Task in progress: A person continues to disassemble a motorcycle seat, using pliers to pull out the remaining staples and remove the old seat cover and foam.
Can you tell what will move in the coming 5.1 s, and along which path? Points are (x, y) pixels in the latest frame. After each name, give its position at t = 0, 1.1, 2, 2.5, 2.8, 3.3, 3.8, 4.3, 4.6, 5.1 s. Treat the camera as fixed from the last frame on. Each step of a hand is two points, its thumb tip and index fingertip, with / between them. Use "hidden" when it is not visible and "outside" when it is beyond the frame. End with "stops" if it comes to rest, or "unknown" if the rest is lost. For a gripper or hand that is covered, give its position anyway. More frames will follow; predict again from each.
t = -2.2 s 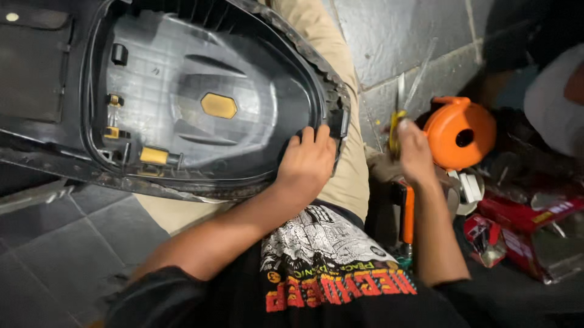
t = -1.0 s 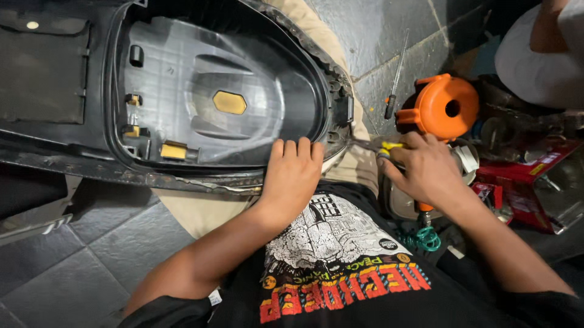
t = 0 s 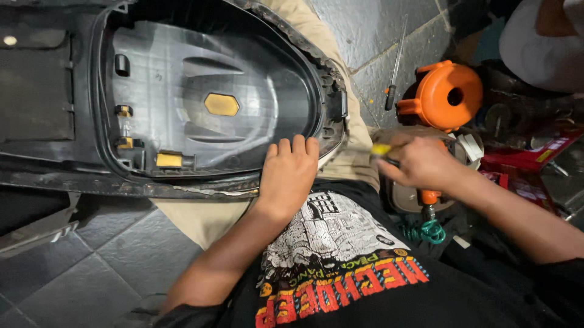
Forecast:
black motorcycle seat: (96, 87) (93, 93) (86, 101) (86, 102) (83, 99) (80, 102) (87, 100) (86, 98) (84, 102) (139, 94)
yellow-handled needle-nose pliers: (379, 150) (361, 152) (355, 155) (355, 158) (349, 160) (340, 210) (352, 151) (353, 154) (356, 157) (380, 106)
left hand: (309, 154)/(306, 157) (308, 148)/(306, 158) (312, 163)/(306, 154) (258, 199)/(221, 169) (252, 196)/(222, 166) (254, 179)/(218, 173) (245, 188)/(229, 165) (256, 183)/(225, 178) (255, 179)/(221, 172) (317, 112)/(290, 102)
right hand: (377, 170)/(396, 171) (362, 170)/(371, 167) (356, 174)/(369, 172) (360, 173)/(370, 175) (359, 182)/(346, 172) (349, 218)/(352, 230) (359, 168)/(365, 168) (359, 170)/(374, 174) (362, 176)/(382, 174) (385, 118)/(376, 126)

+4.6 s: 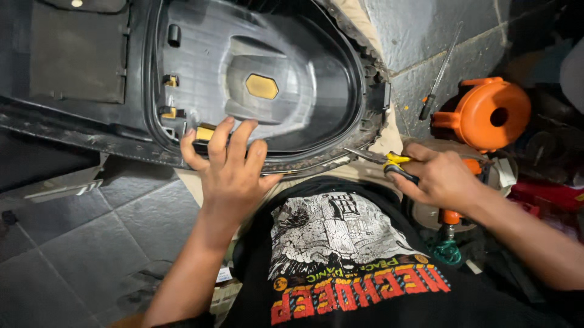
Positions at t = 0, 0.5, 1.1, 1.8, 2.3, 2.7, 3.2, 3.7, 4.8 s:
black motorcycle seat: (139, 62) (192, 62) (200, 55) (253, 76) (254, 78) (256, 78) (254, 78) stops
yellow-handled needle-nose pliers: (390, 161) (425, 113) (429, 66) (444, 69) (408, 109) (387, 116) (375, 127) (396, 148) (382, 115)
left hand: (290, 168)/(258, 155) (367, 108)/(338, 94) (289, 144)/(284, 96) (340, 117)/(343, 108) (341, 118)/(343, 109) (339, 123)/(345, 104) (330, 129)/(344, 105) (328, 128)/(343, 104) (336, 135)/(340, 132)
right hand: (394, 182)/(415, 184) (428, 126)/(415, 133) (401, 69)/(406, 69) (437, 82)/(439, 94) (411, 132)/(425, 122) (387, 138)/(401, 132) (374, 147)/(388, 144) (398, 171)/(403, 168) (385, 135)/(398, 131)

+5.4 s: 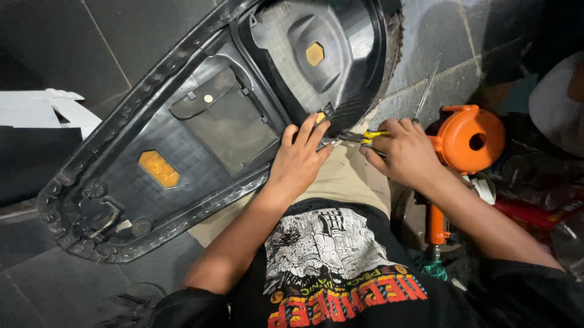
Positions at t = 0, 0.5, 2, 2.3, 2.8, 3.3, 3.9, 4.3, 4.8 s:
black motorcycle seat: (246, 102) (245, 102) (247, 104) (247, 102) (243, 101) (244, 100) (275, 88) (277, 87) (278, 85)
yellow-handled needle-nose pliers: (366, 138) (388, 136) (393, 126) (363, 148) (359, 153) (351, 163) (377, 134) (383, 136) (377, 138)
left hand: (330, 155)/(331, 151) (328, 156)/(329, 151) (329, 155)/(329, 151) (327, 158)/(327, 153) (301, 149)/(301, 127) (292, 156)/(300, 128) (329, 143)/(331, 114) (284, 180)/(251, 140) (278, 192)/(258, 138)
right hand: (367, 158)/(378, 153) (389, 150)/(400, 153) (391, 144)/(403, 143) (365, 168)/(376, 166) (361, 171)/(373, 172) (362, 154)/(365, 182) (376, 152)/(387, 152) (381, 154)/(393, 155) (390, 137)/(396, 156)

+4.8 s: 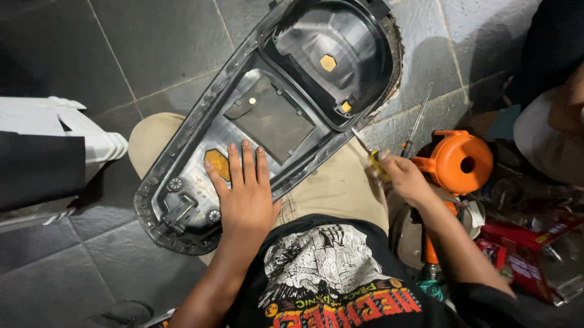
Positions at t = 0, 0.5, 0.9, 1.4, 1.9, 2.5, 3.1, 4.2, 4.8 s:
black motorcycle seat: (283, 106) (283, 103) (284, 84) (287, 85) (286, 82) (284, 82) (283, 85) stops
yellow-handled needle-nose pliers: (373, 159) (365, 150) (370, 129) (366, 135) (355, 142) (344, 143) (348, 155) (329, 155) (339, 162)
left hand: (278, 207)/(261, 154) (271, 202)/(259, 156) (282, 169)/(278, 137) (288, 179)/(277, 139) (291, 177)/(282, 139) (290, 177)/(284, 141) (290, 176)/(284, 143) (229, 177)/(219, 156) (222, 177)/(217, 154)
right hand: (385, 158)/(391, 176) (371, 150)/(373, 168) (369, 144)/(377, 148) (370, 131)/(366, 150) (349, 142)/(350, 161) (346, 151)/(358, 160) (350, 157)/(356, 177) (329, 172)/(339, 166) (341, 180)/(356, 178)

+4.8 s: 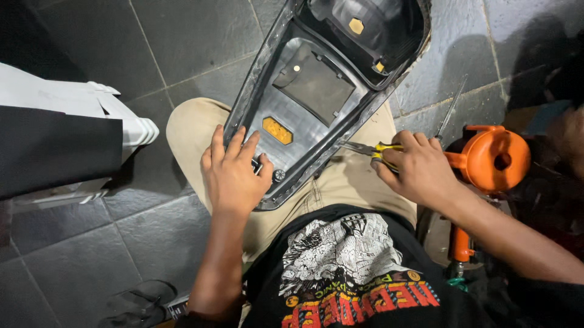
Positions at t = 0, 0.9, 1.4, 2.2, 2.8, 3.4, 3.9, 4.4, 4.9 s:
yellow-handled needle-nose pliers: (377, 152) (353, 165) (360, 162) (355, 172) (345, 175) (347, 175) (356, 175) (343, 187) (338, 192)
right hand: (379, 171)/(394, 169) (353, 178)/(368, 179) (360, 176)/(375, 181) (358, 188)/(371, 190) (350, 193)/(362, 193) (348, 191)/(361, 189) (362, 194)/(373, 194) (354, 193)/(364, 206) (345, 182)/(356, 206)

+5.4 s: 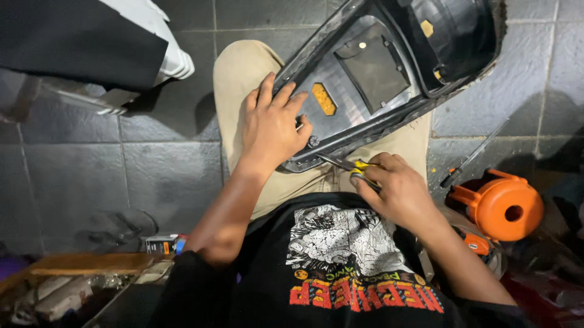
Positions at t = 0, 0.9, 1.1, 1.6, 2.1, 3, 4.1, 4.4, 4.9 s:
black motorcycle seat: (389, 58) (388, 61) (386, 61) (383, 60) (381, 60) (375, 63) (380, 66) (400, 65) (368, 42)
yellow-handled needle-nose pliers: (358, 168) (356, 172) (358, 181) (354, 182) (347, 178) (343, 178) (401, 160) (418, 138) (529, 137)
left hand: (303, 124)/(305, 99) (303, 123)/(306, 100) (303, 125)/(306, 101) (304, 125)/(305, 101) (306, 124)/(305, 98) (311, 123)/(308, 100) outside/(334, 2) (370, 22)/(357, 52) (349, 82)/(308, 87)
right hand: (357, 188)/(371, 190) (366, 175)/(375, 196) (365, 181)/(367, 202) (363, 179)/(370, 201) (355, 171)/(356, 204) (352, 191)/(365, 202) (399, 174)/(386, 169) (413, 148)/(403, 150) (513, 147)/(500, 156)

